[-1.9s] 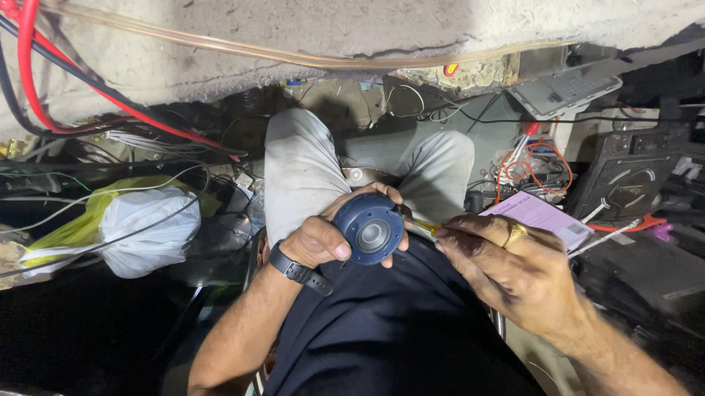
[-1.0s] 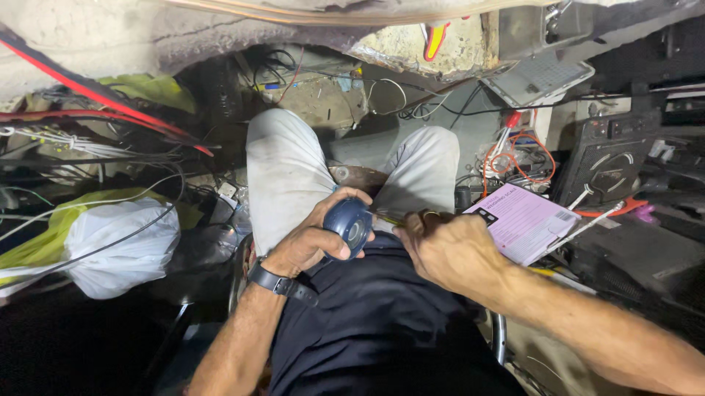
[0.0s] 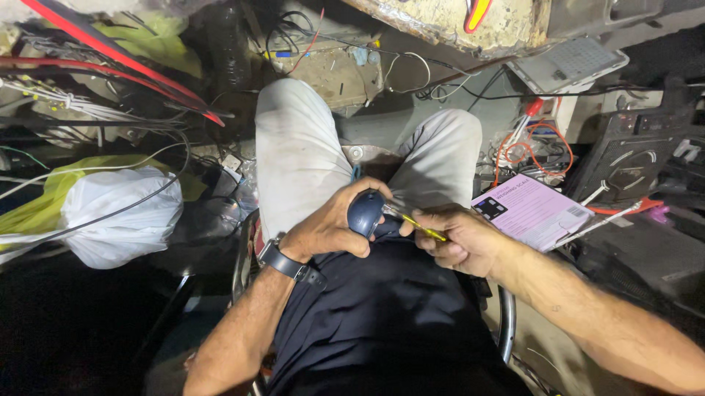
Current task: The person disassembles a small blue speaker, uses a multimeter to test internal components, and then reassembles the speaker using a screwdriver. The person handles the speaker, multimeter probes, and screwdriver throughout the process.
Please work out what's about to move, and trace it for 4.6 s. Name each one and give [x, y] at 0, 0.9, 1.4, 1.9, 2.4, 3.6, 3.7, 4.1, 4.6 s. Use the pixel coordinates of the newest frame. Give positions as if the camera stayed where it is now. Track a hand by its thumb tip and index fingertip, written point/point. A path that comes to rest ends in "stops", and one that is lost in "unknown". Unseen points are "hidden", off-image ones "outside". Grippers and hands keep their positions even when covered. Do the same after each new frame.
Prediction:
small round blue speaker: [366, 213] [369, 217] [369, 216] [370, 223] [368, 221] [370, 228] [371, 227] stops
yellow-handled screwdriver: [419, 227] [416, 228] [420, 229] [418, 233] [417, 233] [405, 223] [402, 225] [397, 214] [400, 217]
left hand: [364, 252]/[389, 200] [368, 255]/[391, 201] [368, 253]/[391, 198] [369, 264]/[392, 206] stops
right hand: [408, 220]/[406, 227] [412, 223]/[407, 219] [408, 221]/[411, 225] [411, 221]/[408, 237] [411, 217]/[406, 232] [412, 247]/[423, 239] [409, 235]/[415, 242] [408, 232]/[422, 229] [411, 232]/[428, 233]

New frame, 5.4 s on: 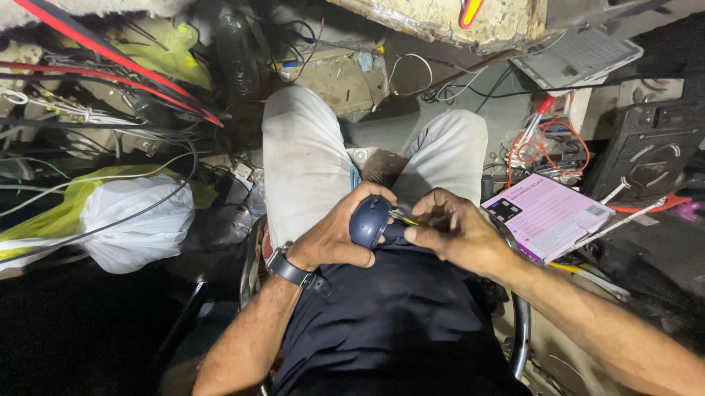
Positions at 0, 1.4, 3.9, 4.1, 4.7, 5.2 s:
small round blue speaker: [370, 221] [371, 224] [332, 195] [344, 196] [362, 200] [357, 200]
yellow-handled screwdriver: [411, 221] [423, 233] hidden [445, 178] [431, 199] [430, 200]
left hand: [371, 264]/[391, 202] [372, 263]/[394, 203] [302, 187]/[318, 151] [305, 183]/[333, 152] [328, 183]/[354, 160] [315, 182]/[345, 157]
right hand: [416, 226]/[420, 224] [414, 227]/[411, 231] [557, 14]/outside [415, 180]/[417, 173] [407, 203]/[412, 194] [399, 217]/[397, 197]

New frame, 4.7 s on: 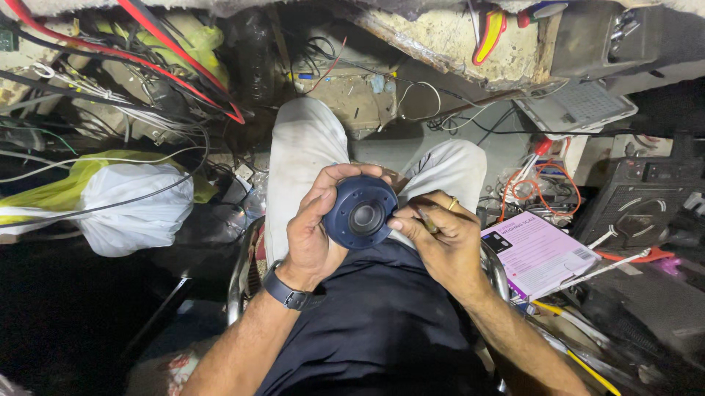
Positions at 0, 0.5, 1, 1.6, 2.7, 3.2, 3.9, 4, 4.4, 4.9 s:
small round blue speaker: [360, 212] [355, 211] [368, 254] [360, 231] [366, 246] [365, 244] [364, 238] [364, 235] [368, 227] [365, 224]
yellow-handled screwdriver: [426, 220] [425, 221] [417, 223] [423, 237] [412, 252] [404, 244] [393, 234] [390, 231] hidden hidden
left hand: [329, 191]/[357, 173] [317, 189]/[348, 169] [357, 192]/[407, 214] [357, 193]/[385, 201] [365, 215]/[391, 223] [366, 216]/[390, 223] [361, 209]/[384, 211] [360, 208]/[384, 211] [369, 198]/[374, 200] [368, 200]/[377, 203]
right hand: [402, 222]/[409, 214] [393, 233]/[393, 215] [397, 257]/[383, 230] [430, 254]/[436, 240] [409, 267]/[436, 245] [408, 256]/[432, 256] [398, 242]/[423, 245] [397, 239]/[421, 243] [395, 232]/[419, 215] [400, 224]/[409, 210]

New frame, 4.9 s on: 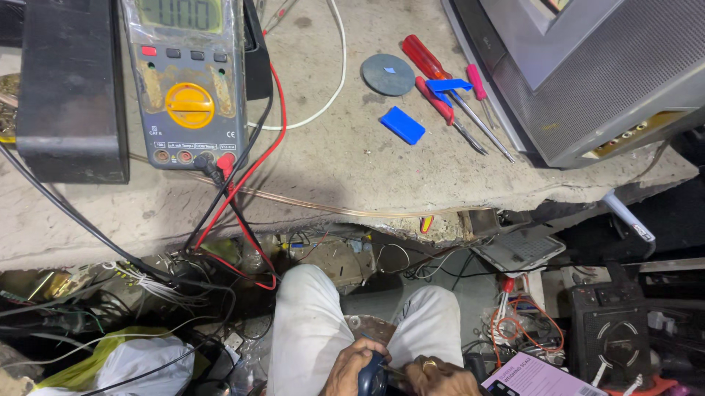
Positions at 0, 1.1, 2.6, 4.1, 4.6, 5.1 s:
small round blue speaker: [373, 377] [374, 381] [372, 395] [350, 355] [361, 346] [371, 351]
yellow-handled screwdriver: hidden hidden [392, 388] [485, 147] hidden hidden
round speaker grille cover: [388, 75] [388, 75] hidden hidden [419, 352] [423, 359]
left hand: [373, 352]/[381, 354] [369, 354]/[387, 358] [372, 365]/[386, 365] [329, 323]/[354, 311] [334, 319]/[366, 308] [346, 328]/[375, 312]
right hand: [403, 376]/[409, 361] [400, 369]/[400, 350] outside/[391, 383] unknown

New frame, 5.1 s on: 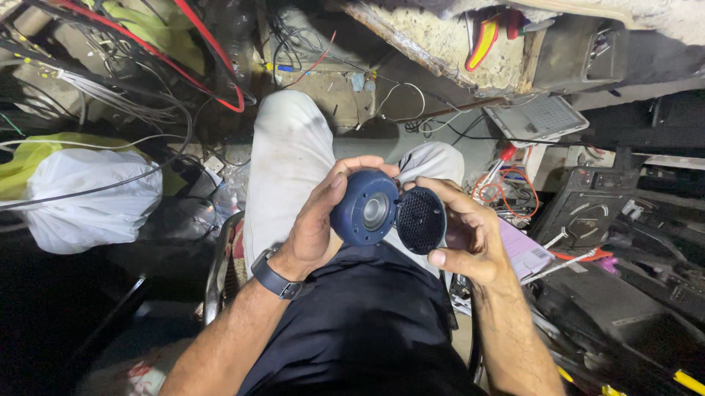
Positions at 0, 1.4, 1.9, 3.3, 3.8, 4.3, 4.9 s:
small round blue speaker: [366, 207] [368, 212] [369, 226] [368, 220] [364, 219] [361, 216] [367, 217]
round speaker grille cover: [421, 220] [388, 215] [389, 225] [400, 222] [409, 229] [408, 241] [410, 236]
left hand: [339, 176]/[379, 162] [362, 196]/[385, 172] [363, 185]/[387, 189] [358, 188]/[386, 183] [346, 189]/[381, 179] [333, 187]/[375, 174] [344, 189]/[382, 176]
right hand: [438, 258]/[423, 184] [378, 253]/[394, 184] [383, 266]/[387, 192] [395, 258]/[401, 194] [417, 254]/[406, 207] [420, 266]/[404, 214] [413, 272]/[408, 209]

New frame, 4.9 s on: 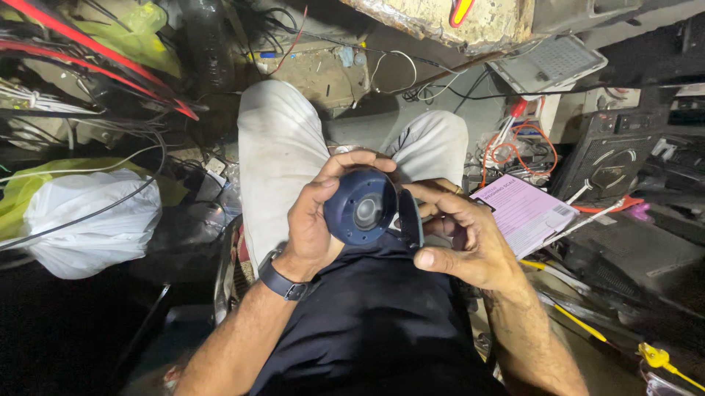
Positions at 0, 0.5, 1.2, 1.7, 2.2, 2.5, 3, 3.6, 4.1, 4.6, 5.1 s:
small round blue speaker: [360, 207] [367, 216] [370, 217] [372, 215] [369, 213] [365, 212] [370, 215] [369, 214] [364, 198] [380, 195] [379, 191]
round speaker grille cover: [410, 220] [397, 210] [392, 211] [389, 212] [414, 214] [411, 214] [403, 205] [391, 211] [371, 202] [382, 199] [379, 198]
left hand: [330, 180]/[371, 160] [357, 192]/[383, 170] [359, 190]/[386, 172] [360, 181]/[386, 177] [351, 183]/[382, 173] [352, 189]/[382, 168] [360, 198]/[385, 167] [357, 192]/[386, 172] [361, 195]/[367, 156] [374, 191]/[376, 164] [379, 198]/[374, 159]
right hand: [417, 259]/[405, 190] [391, 255]/[397, 182] [386, 254]/[395, 180] [384, 253]/[393, 185] [418, 242]/[409, 194] [422, 239]/[406, 198] [404, 235]/[402, 200] [390, 234]/[401, 194] [391, 224]/[392, 187] [382, 224]/[390, 186] [393, 210]/[391, 181]

